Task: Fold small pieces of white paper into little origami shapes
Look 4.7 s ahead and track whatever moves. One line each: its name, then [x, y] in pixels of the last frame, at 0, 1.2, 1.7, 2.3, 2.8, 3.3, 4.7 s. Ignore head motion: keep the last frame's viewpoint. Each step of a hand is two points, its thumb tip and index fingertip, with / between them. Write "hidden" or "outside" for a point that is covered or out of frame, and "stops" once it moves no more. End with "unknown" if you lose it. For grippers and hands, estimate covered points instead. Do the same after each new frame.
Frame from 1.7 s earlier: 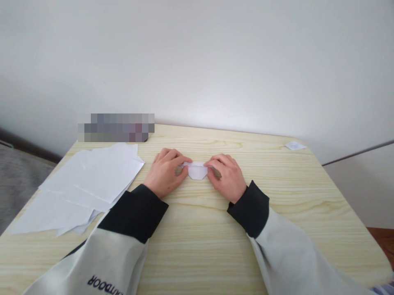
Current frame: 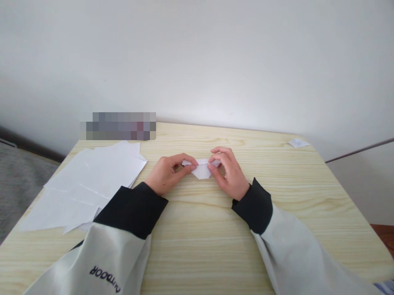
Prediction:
right hand: [212, 165]/[209, 163] [210, 171]/[212, 166] [212, 173]/[206, 173] [208, 173]/[207, 167] [206, 171]/[206, 174] [209, 170]/[203, 171] [211, 168]/[207, 169]

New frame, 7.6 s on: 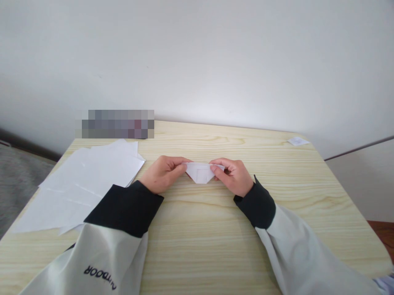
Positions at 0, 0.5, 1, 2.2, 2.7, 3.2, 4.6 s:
folded white origami paper: [201, 171] [199, 170] [199, 170] [200, 165] [199, 163] stops
left hand: [191, 166]/[197, 169] [192, 164]/[195, 167] [193, 165]/[194, 169] [186, 162]/[193, 162] [193, 167]/[195, 166] [191, 166]/[194, 165] [186, 160]/[192, 159]
right hand: [211, 168]/[207, 169] [211, 168]/[204, 167] [210, 169]/[204, 167] [215, 162]/[210, 163] [213, 167]/[206, 168] [211, 166]/[206, 166] [211, 164]/[202, 160]

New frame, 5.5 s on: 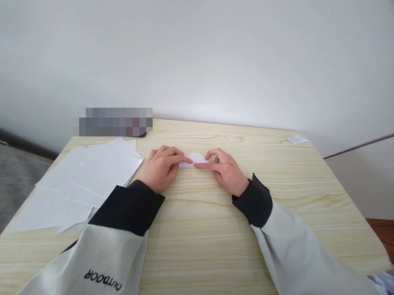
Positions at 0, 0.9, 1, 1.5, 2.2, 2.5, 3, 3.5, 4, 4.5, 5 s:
left hand: [180, 162]/[191, 163] [191, 166]/[196, 163] [192, 167]/[195, 164] [192, 166]/[196, 165] [193, 165]/[194, 164] [193, 165]/[193, 165] [193, 165]/[194, 165] [194, 169]/[198, 164] [193, 165]/[197, 163] [192, 161]/[191, 160] [192, 164]/[190, 162]
right hand: [213, 166]/[194, 166] [206, 168]/[200, 164] [206, 168]/[200, 164] [206, 168]/[199, 165] [209, 166]/[199, 164] stops

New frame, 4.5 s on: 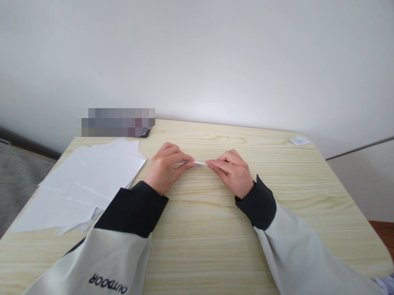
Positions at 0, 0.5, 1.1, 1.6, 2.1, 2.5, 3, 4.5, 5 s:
left hand: [195, 162]/[194, 161] [194, 165]/[193, 163] [194, 165]/[196, 157] [190, 165]/[194, 162] [196, 170]/[199, 168] [195, 170]/[196, 169] [192, 168]/[196, 168] [193, 165]/[193, 165] [193, 164]/[192, 165]

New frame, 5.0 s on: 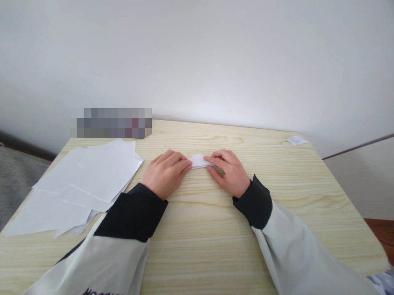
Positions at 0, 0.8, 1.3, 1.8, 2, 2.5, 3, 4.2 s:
left hand: [191, 165]/[190, 166] [187, 160]/[187, 160] [191, 162]/[187, 160] [189, 161]/[191, 163] [192, 163]/[195, 162] [195, 164]/[193, 165] [192, 160]/[191, 162] [195, 166]/[198, 161]
right hand: [209, 167]/[203, 159] [210, 166]/[203, 161] [209, 166]/[202, 162] [208, 167]/[204, 156] [208, 167]/[205, 164] [209, 163]/[209, 166] [211, 162]/[212, 164] [209, 168]/[208, 167]

